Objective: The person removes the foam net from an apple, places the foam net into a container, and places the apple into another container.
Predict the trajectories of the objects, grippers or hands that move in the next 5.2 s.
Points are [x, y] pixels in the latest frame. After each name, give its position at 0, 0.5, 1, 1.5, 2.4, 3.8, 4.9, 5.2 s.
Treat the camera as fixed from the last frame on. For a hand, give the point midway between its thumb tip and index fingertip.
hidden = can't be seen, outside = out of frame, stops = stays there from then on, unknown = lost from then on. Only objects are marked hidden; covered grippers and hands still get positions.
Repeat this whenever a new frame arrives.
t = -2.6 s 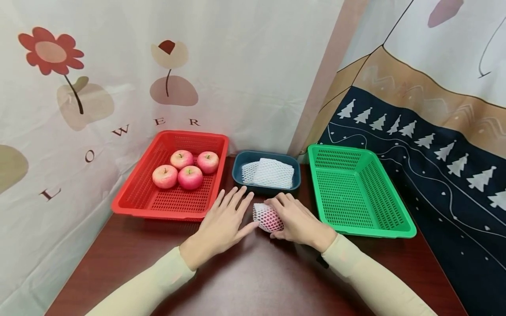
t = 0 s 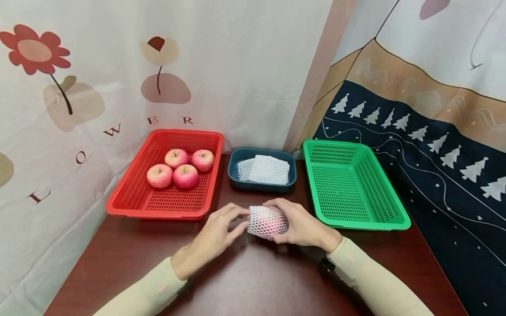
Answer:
red apple: [270, 222] [266, 224] [256, 224] [255, 221] [248, 218] [246, 213] [245, 209] [244, 209]
white foam net: [266, 221] [268, 221] [267, 221] [267, 219] [265, 215] [264, 210] [272, 212] [274, 211]
left hand: [243, 220] [253, 219] [256, 223] [257, 221] [251, 217] [249, 214] stops
right hand: [260, 222] [257, 222] [256, 216] [256, 216] [259, 211] [262, 212] [270, 207] [272, 206]

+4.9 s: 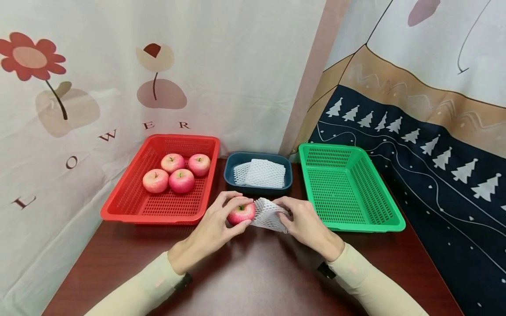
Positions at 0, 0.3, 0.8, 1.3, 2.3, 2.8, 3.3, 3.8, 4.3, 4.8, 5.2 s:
red apple: [241, 212] [240, 212] [240, 211] [237, 209] [237, 209] [237, 209] [236, 211] [237, 211] [237, 211] [235, 206] [232, 202]
white foam net: [269, 215] [270, 213] [273, 204] [276, 193] [276, 157] [273, 149] [263, 160] [258, 169] [259, 171] [261, 169] [263, 167]
left hand: [244, 213] [245, 214] [244, 215] [242, 212] [241, 213] [241, 213] [240, 215] [241, 215] [241, 215] [239, 209] [235, 204]
right hand: [267, 210] [268, 209] [274, 200] [277, 187] [279, 155] [275, 145] [263, 151] [251, 170] [254, 175] [259, 171] [263, 164]

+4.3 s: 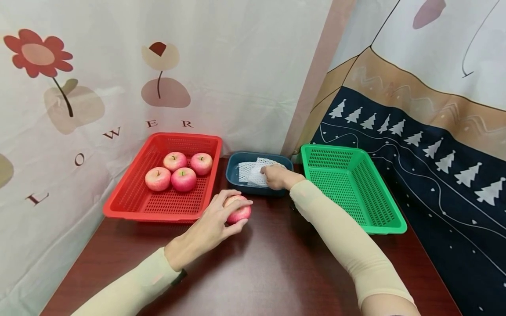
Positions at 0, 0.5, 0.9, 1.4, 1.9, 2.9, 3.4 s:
red apple: [238, 210] [236, 205] [233, 201] [224, 193] [210, 183] [194, 178] hidden
white foam net: [261, 171] [263, 169] [265, 166] [270, 165] stops
left hand: [242, 214] [240, 208] [237, 203] [226, 193] [212, 182] [194, 172] unknown
right hand: [256, 175] [261, 171] [265, 164] [267, 164] [275, 168] [300, 172] [303, 173]

